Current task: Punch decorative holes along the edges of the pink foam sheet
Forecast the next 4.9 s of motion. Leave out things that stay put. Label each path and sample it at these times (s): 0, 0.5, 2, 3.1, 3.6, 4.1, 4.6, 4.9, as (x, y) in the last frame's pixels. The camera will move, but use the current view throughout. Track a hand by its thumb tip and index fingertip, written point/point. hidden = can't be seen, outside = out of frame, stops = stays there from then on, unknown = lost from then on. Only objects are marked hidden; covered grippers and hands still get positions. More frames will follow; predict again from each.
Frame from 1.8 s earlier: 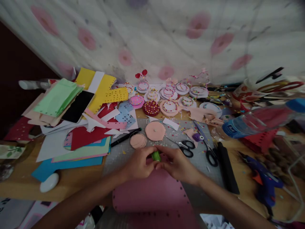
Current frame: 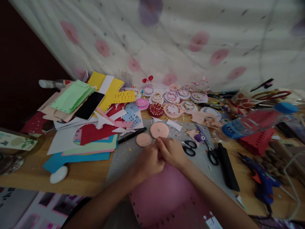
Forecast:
small green craft punch: hidden (156, 148) (165, 149) (154, 176) (154, 163) (153, 177) (155, 164) (158, 160)
pink foam sheet with punched holes: (164, 193) (164, 185) (164, 189) (157, 198) (161, 194) (156, 215) (156, 192) (158, 185)
left hand: (164, 156)/(167, 152) (159, 154)/(158, 146) (164, 147)/(164, 149) (155, 189)/(155, 172) (156, 166)/(154, 159) (155, 182)/(154, 176) (158, 171)/(158, 161) (161, 166)/(163, 159)
right hand: (158, 139)/(159, 148) (174, 152)/(174, 157) (181, 163)/(179, 166) (165, 169)/(168, 175) (169, 166)/(179, 179) (167, 184)/(180, 197) (166, 162)/(175, 172) (168, 159)/(176, 170)

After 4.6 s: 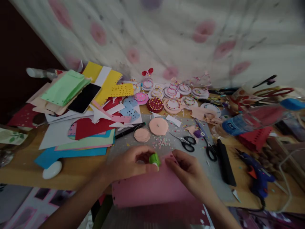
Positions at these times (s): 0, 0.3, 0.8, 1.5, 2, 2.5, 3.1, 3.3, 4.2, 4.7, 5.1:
small green craft punch: (154, 160) (157, 156) (159, 156) (158, 160) (159, 155) (159, 150) (162, 167) (164, 159) (164, 155) (164, 153) (166, 155)
pink foam sheet with punched holes: (155, 188) (157, 179) (160, 181) (159, 190) (162, 189) (163, 186) (164, 199) (165, 191) (164, 192) (160, 190) (160, 190)
left hand: (157, 167)/(157, 157) (161, 162)/(162, 154) (162, 163)/(163, 157) (160, 167)/(161, 164) (158, 161)/(164, 155) (159, 156)/(164, 150) (166, 175)/(166, 168) (167, 165)/(167, 159) (164, 187)/(166, 167) (163, 187)/(166, 168) (163, 190)/(166, 170)
right hand: (165, 157)/(174, 168) (168, 155)/(176, 165) (170, 155)/(176, 164) (169, 158)/(172, 167) (161, 166)/(157, 157) (163, 158)/(156, 149) (171, 162)/(171, 169) (174, 158)/(173, 161) (166, 139)/(159, 137) (166, 141)/(164, 145) (164, 138)/(163, 141)

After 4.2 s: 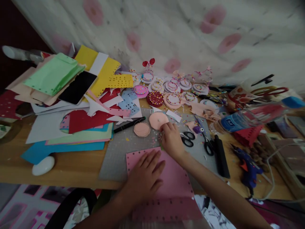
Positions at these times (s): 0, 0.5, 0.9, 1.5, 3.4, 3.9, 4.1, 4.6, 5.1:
small green craft punch: (164, 149) (163, 147) (166, 149) hidden hidden (168, 148) (172, 142) (183, 143) (183, 144)
pink foam sheet with punched holes: (164, 186) (161, 183) (161, 184) (162, 182) (162, 178) (163, 182) (162, 183) (161, 182) (159, 188)
left hand: (163, 181)/(166, 162) (162, 181)/(165, 162) (163, 183)/(166, 164) (163, 182)/(166, 164) (180, 154)/(180, 149) (158, 164)/(155, 148) (156, 160)/(155, 154) (144, 161)/(145, 162) (156, 178)/(153, 165)
right hand: (166, 134)/(159, 131) (166, 136)/(163, 140) (165, 133)/(163, 136) (163, 134)/(157, 133) unknown

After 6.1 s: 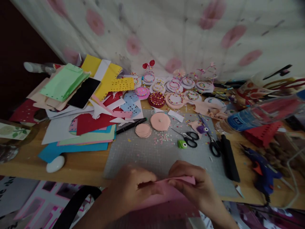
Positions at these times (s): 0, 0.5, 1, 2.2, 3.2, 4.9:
small green craft punch: (182, 144) (182, 144) (182, 144) (187, 160) (192, 170) hidden
pink foam sheet with punched holes: (161, 200) (165, 192) (153, 189) (152, 195) (154, 196) (162, 186)
left hand: (162, 186)/(150, 195) (144, 174)/(138, 183) (126, 164)/(124, 169) (158, 168)/(159, 176) (152, 168)/(150, 177) (146, 159)/(145, 161)
right hand: (167, 179)/(167, 186) (189, 169)/(189, 177) (184, 164)/(183, 175) (185, 166)/(185, 152) (173, 176)/(173, 170) unknown

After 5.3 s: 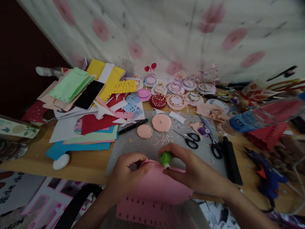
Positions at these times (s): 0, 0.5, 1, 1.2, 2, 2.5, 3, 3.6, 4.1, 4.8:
small green craft punch: (165, 160) (163, 158) (172, 163) (171, 163) (175, 174) (188, 171) (177, 173) (215, 161) (166, 148) (165, 151)
pink foam sheet with punched holes: (155, 190) (159, 188) (158, 188) (159, 190) (160, 189) (169, 188) (167, 189) (169, 180) (168, 182) (172, 183)
left hand: (150, 162)/(147, 169) (149, 158)/(150, 163) (150, 163)/(152, 163) (150, 165)/(153, 166) (141, 175)/(139, 183) (153, 178)/(154, 176) (154, 173)/(144, 191) (146, 152)/(143, 164) (153, 152)/(154, 153) (156, 155)/(157, 157)
right hand: (165, 169)/(160, 158) (165, 169)/(159, 152) (158, 166)/(163, 170) (159, 165)/(163, 170) (158, 178)/(166, 182) (175, 179)/(186, 186) (165, 181)/(173, 186) (199, 161)/(203, 167) (164, 156)/(158, 142) (165, 160)/(156, 149)

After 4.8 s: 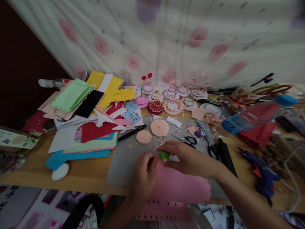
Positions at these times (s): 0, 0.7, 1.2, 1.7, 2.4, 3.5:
small green craft punch: (164, 155) (158, 148) (158, 152) (159, 150) (161, 147) (172, 135)
pink foam sheet with punched holes: (174, 188) (173, 182) (174, 184) (172, 186) (172, 183) (104, 161)
left hand: (156, 159)/(158, 161) (152, 147)/(152, 150) (152, 151)/(152, 153) (165, 160)/(161, 144) (163, 159)/(162, 145) (94, 106)/(85, 102)
right hand: (165, 164)/(156, 154) (159, 155)/(156, 153) (158, 160)/(158, 156) (160, 157)/(155, 156) (163, 153)/(159, 150) (173, 138)/(170, 132)

